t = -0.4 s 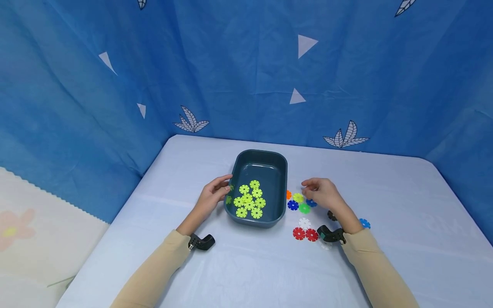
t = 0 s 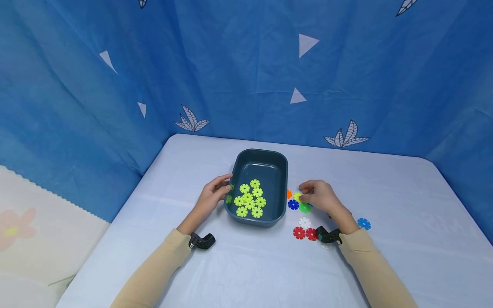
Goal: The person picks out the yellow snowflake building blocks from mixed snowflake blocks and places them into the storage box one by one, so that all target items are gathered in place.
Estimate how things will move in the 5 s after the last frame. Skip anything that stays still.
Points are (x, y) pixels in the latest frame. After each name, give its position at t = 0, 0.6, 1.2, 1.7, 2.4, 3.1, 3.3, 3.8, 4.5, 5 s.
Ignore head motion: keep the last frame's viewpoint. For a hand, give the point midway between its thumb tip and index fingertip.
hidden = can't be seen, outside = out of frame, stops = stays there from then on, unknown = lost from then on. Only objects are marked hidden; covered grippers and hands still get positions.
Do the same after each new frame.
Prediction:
yellow snowflake block: (298, 197) (298, 196) (299, 196) (302, 194) (304, 194) (306, 188) (305, 187) (301, 182) (290, 190) (290, 190)
right hand: (300, 194) (297, 198) (299, 194) (301, 191) (304, 189) (307, 183) (306, 183) (302, 182) (298, 183) (293, 187)

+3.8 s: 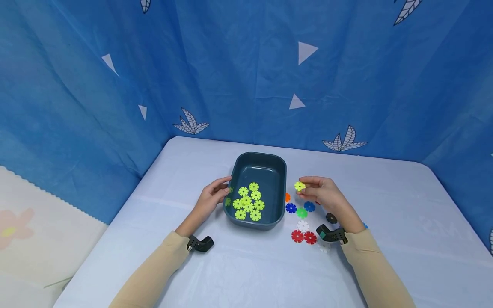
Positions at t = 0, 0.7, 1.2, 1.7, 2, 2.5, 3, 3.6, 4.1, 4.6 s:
yellow snowflake block: (300, 186) (289, 193) (289, 193) (288, 193) (288, 193) (292, 190) (295, 186) (290, 178) (273, 174) (262, 183)
right hand: (301, 185) (296, 187) (292, 191) (289, 194) (291, 193) (294, 186) (297, 183) (293, 176) (276, 171) (264, 180)

